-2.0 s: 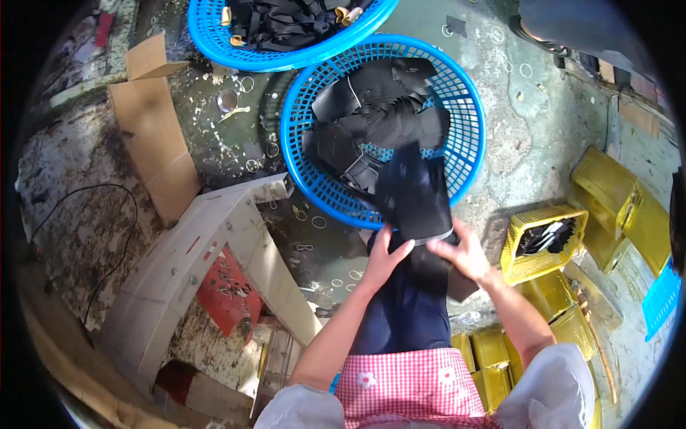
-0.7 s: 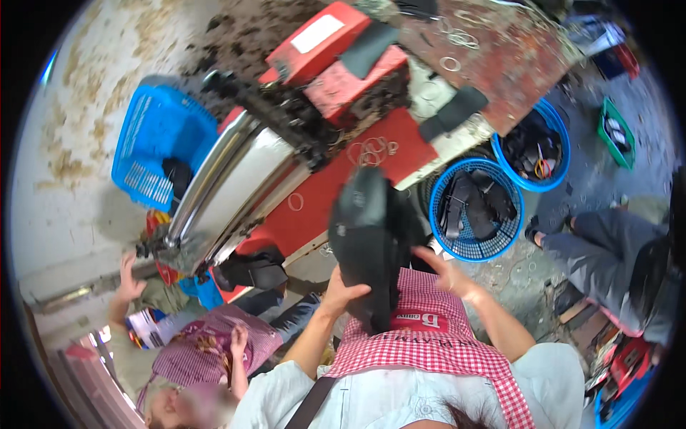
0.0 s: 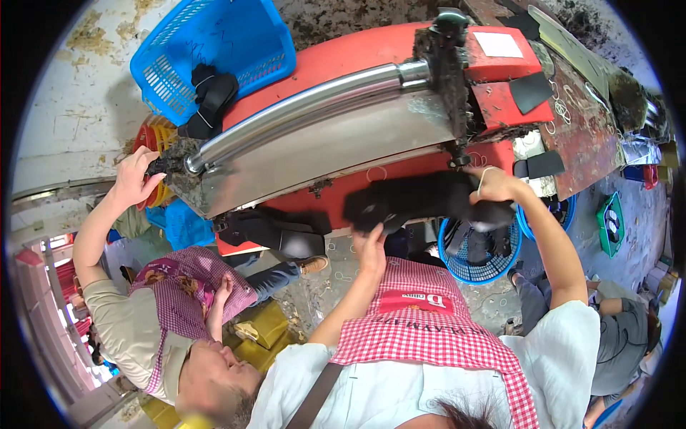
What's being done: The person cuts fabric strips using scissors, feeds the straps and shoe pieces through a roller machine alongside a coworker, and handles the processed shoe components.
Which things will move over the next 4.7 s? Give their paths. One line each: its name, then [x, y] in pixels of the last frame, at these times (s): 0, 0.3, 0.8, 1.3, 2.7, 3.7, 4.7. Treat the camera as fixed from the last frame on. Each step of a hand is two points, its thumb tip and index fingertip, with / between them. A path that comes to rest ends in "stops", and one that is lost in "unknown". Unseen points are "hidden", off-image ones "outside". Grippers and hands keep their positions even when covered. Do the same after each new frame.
stack of black shoe pieces: [429, 199] [448, 185] stops
black shoe piece: hidden hidden hidden [379, 203] outside [521, 70] [521, 70]
left hand: [375, 225]/[361, 214] [380, 233]/[360, 218] [409, 233]/[411, 225] [343, 63]/[341, 61] outside [474, 143]/[483, 135] outside
right hand: [472, 207]/[462, 172] [454, 208]/[450, 187] [396, 195]/[393, 176] [399, 197]/[398, 186] [424, 44]/[437, 32] [405, 196]/[396, 181] [442, 47]/[444, 10]

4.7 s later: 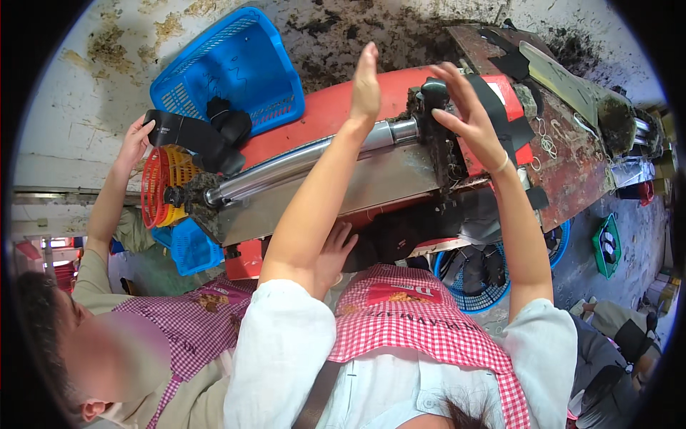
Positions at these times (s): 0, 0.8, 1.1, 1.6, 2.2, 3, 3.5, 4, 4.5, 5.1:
black adjustment knob: [434, 91] [434, 91] [434, 91] [434, 91] [448, 102] stops
left hand: [375, 58]/[380, 46] [540, 171]/[530, 122] [445, 254]/[454, 180] [393, 140]/[382, 114] [467, 121]/[461, 86] [448, 119]/[455, 74] [342, 119]/[338, 114] [351, 125]/[346, 120] [534, 192]/[534, 142] [517, 255]/[515, 250]
right hand: [438, 112]/[442, 74] [538, 215]/[528, 162] [468, 154]/[450, 109] [321, 151]/[335, 152] [342, 139]/[355, 146] [354, 144]/[357, 141] [350, 133]/[364, 139] [358, 128]/[368, 135] [556, 181]/[533, 138] [519, 254]/[530, 225]

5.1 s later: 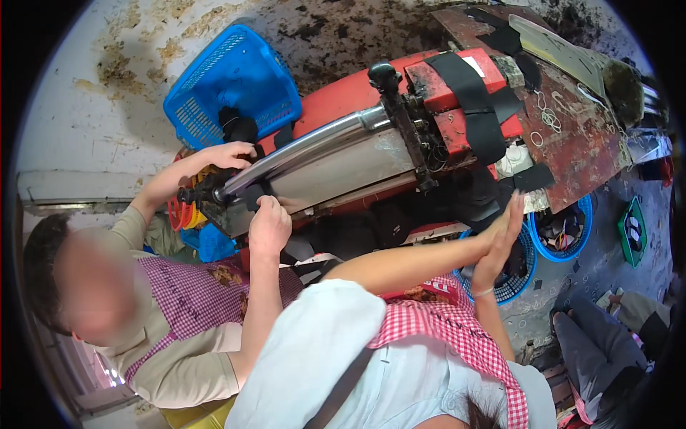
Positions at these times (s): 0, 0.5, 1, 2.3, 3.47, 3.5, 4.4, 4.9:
black shoe piece: hidden hidden hidden [346, 170] [336, 112] [336, 112] [325, 58] [332, 100]
black shoe piece: hidden hidden hidden hidden [380, 213] [378, 212] [304, 94] hidden
left hand: [517, 234]/[517, 229] [334, 117]/[325, 105] [358, 97]/[350, 83] [322, 97]/[323, 94] [315, 111]/[327, 114] [315, 113]/[326, 117] [261, 32]/[265, 20] [314, 118]/[320, 120]
right hand: [511, 228]/[524, 196] [404, 216]/[396, 204] [415, 218]/[411, 206] [395, 244]/[394, 231] [403, 223]/[394, 209] [393, 214]/[390, 203] [413, 234]/[411, 220] [345, 192]/[349, 167]

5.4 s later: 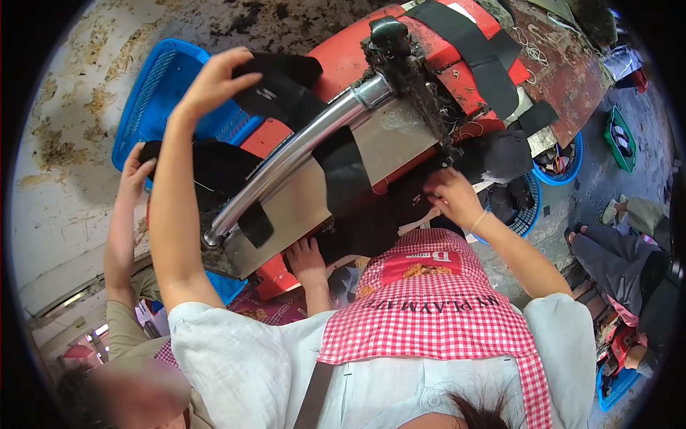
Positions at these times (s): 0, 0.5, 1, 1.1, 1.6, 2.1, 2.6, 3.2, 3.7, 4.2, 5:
black shoe piece: [295, 68] [242, 30] [316, 82] [315, 82] [270, 52] [314, 82] [293, 53] hidden hidden hidden hidden
black shoe piece: [334, 150] [250, 81] hidden hidden hidden hidden hidden hidden hidden hidden hidden
black shoe piece: hidden [410, 223] [349, 192] [336, 175] [250, 99] hidden hidden hidden hidden hidden hidden
black shoe piece: hidden hidden hidden hidden hidden [348, 196] [321, 135] [268, 57] hidden hidden hidden
black shoe piece: hidden hidden hidden hidden hidden hidden hidden [394, 230] [362, 203] [347, 173] [297, 77]
left hand: [258, 76]/[254, 66] [178, 34]/[183, 15] [305, 121]/[301, 120] [290, 110]/[285, 103] [171, 45]/[170, 30] [296, 123]/[302, 123] [233, 60]/[231, 43] [210, 41]/[214, 22] [286, 125]/[297, 126] [306, 120]/[297, 117] [250, 69]/[265, 63]
right hand: [430, 204]/[424, 190] [428, 209]/[424, 196] [357, 215]/[359, 203] [397, 232]/[393, 218] [432, 197]/[422, 185] [347, 188]/[347, 175] [424, 190]/[416, 175] [430, 212]/[420, 200] [383, 195]/[377, 178] [378, 197]/[372, 193] [370, 206]/[364, 179]

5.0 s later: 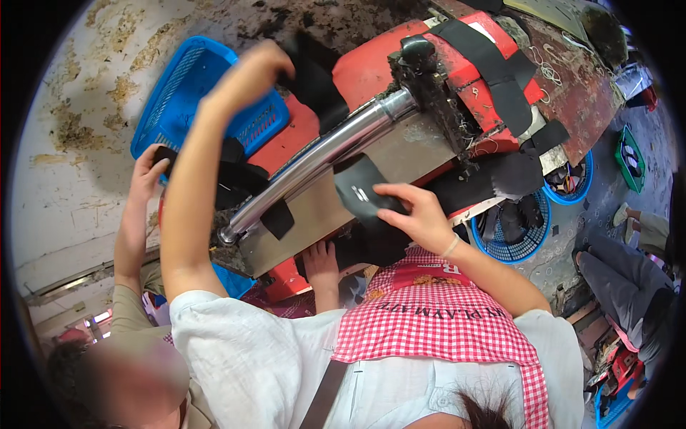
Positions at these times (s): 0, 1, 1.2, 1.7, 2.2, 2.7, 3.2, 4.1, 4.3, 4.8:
black shoe piece: [370, 204] [258, 95] [314, 90] hidden hidden hidden hidden hidden hidden hidden
black shoe piece: hidden [404, 222] [381, 216] [339, 160] [252, 85] hidden hidden hidden hidden hidden
black shoe piece: hidden hidden hidden hidden [417, 227] [359, 201] [293, 110] hidden hidden hidden
black shoe piece: hidden hidden hidden hidden hidden hidden hidden [362, 197] [352, 169] [270, 83]
left hand: [270, 75]/[286, 70] [201, 36]/[206, 18] [286, 106]/[301, 103] [277, 87]/[274, 72] [192, 30]/[200, 13] [324, 132]/[319, 128] [221, 54]/[223, 34] [316, 132]/[311, 128] [280, 101]/[276, 89] [180, 27]/[182, 8]
right hand: [383, 214]/[378, 188] [429, 221]/[429, 209] [389, 205]/[390, 187] [437, 223]/[430, 207] [444, 220]/[438, 209] [374, 220]/[374, 198] [438, 204]/[427, 192] [380, 213]/[383, 177] [434, 237]/[427, 221] [454, 212]/[448, 206]

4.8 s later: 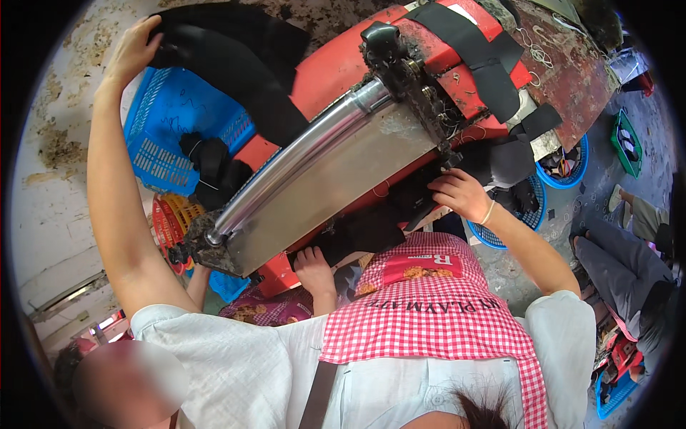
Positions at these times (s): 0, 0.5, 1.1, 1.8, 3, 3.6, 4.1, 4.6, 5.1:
black shoe piece: [420, 204] [354, 200] [309, 126] hidden hidden hidden hidden hidden hidden
black shoe piece: hidden hidden hidden [369, 207] outside [476, 44] stops
black shoe piece: hidden hidden hidden hidden hidden hidden hidden [397, 218] [348, 192]
left hand: [159, 32]/[159, 13] [297, 128]/[304, 128] [215, 63]/[213, 42] [298, 127]/[305, 127] unknown
right hand: [443, 203]/[437, 198] [366, 190]/[371, 164] [435, 203]/[427, 194] [367, 196]/[362, 175] [423, 196]/[412, 183] [424, 200]/[420, 194] [428, 194]/[415, 187] [400, 195]/[388, 176] [355, 215]/[349, 199]

